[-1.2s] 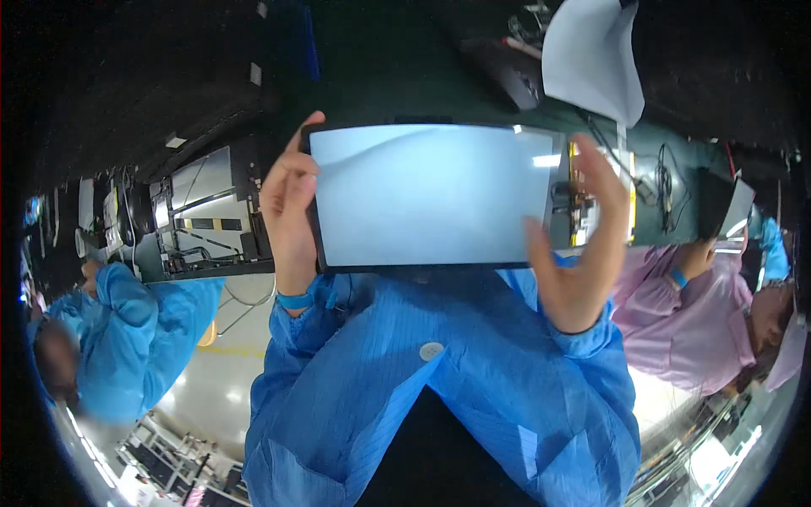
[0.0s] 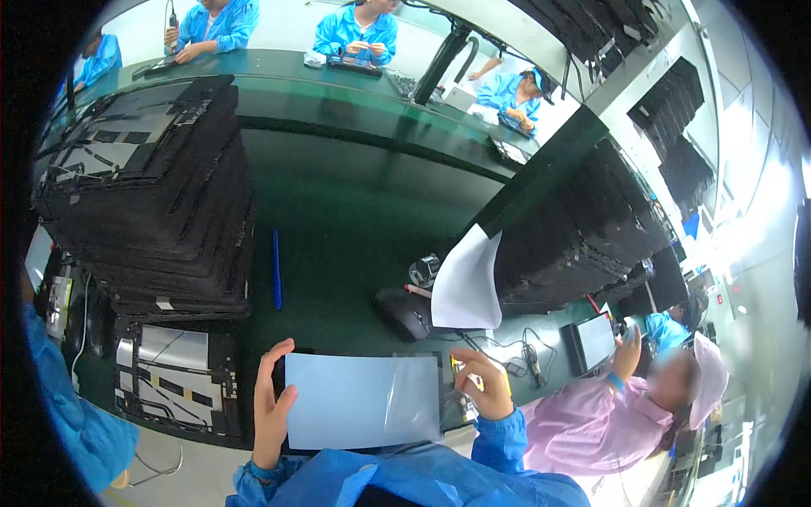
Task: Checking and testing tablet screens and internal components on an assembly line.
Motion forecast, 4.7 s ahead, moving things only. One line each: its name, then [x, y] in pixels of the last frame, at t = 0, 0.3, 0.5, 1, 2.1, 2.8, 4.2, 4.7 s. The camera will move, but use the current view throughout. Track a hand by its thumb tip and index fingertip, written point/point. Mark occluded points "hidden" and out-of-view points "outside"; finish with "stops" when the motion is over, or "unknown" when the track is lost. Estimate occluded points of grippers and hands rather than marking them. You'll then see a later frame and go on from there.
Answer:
left hand: [300, 391]/[292, 348] [304, 386]/[295, 342] [306, 383]/[292, 343] [301, 369]/[283, 342] [298, 367]/[290, 344] [280, 359]/[289, 349] [272, 369]/[284, 347] [254, 358]/[246, 334]
right hand: [467, 386]/[462, 385] [464, 380]/[455, 377] [471, 381]/[456, 375] [466, 372]/[458, 371] [455, 371]/[446, 369] [457, 372]/[447, 370] [494, 374]/[497, 377] [476, 376]/[477, 373]

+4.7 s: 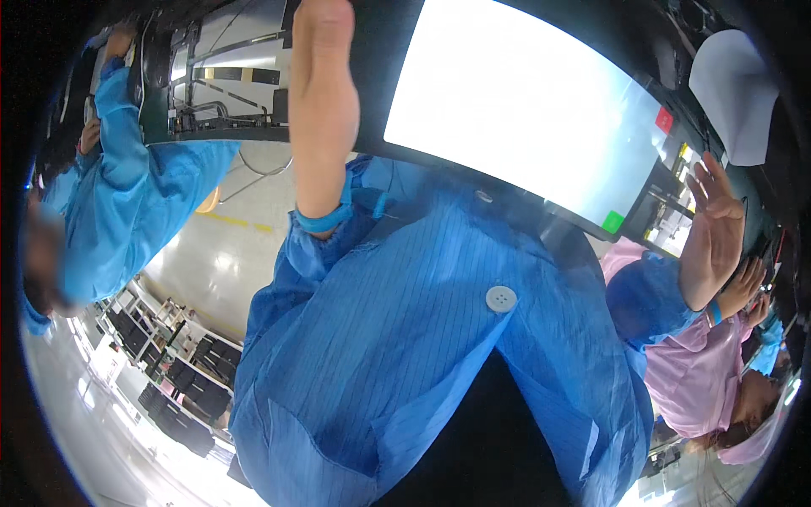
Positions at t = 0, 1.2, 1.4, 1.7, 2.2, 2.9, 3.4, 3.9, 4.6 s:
tablet with lit screen: [526, 108] [532, 114] [535, 109] [534, 111] [544, 117] stops
clear protective film: [532, 114] [526, 119] [526, 114] [526, 112] [539, 122] [401, 79] [375, 57] [333, 31] [563, 132]
left hand: outside [405, 166]/[391, 82] [407, 165]/[394, 84] [447, 203]/[428, 71] [405, 56]/[410, 38] [264, 88]/[184, 39] [230, 64]/[164, 26] [188, 68]/[153, 41] [565, 145]/[595, 101]
right hand: [705, 207]/[709, 205] [662, 204]/[678, 201] [643, 204]/[662, 201] [579, 180]/[586, 180] [671, 168]/[678, 152] [716, 406]/[731, 387] unknown

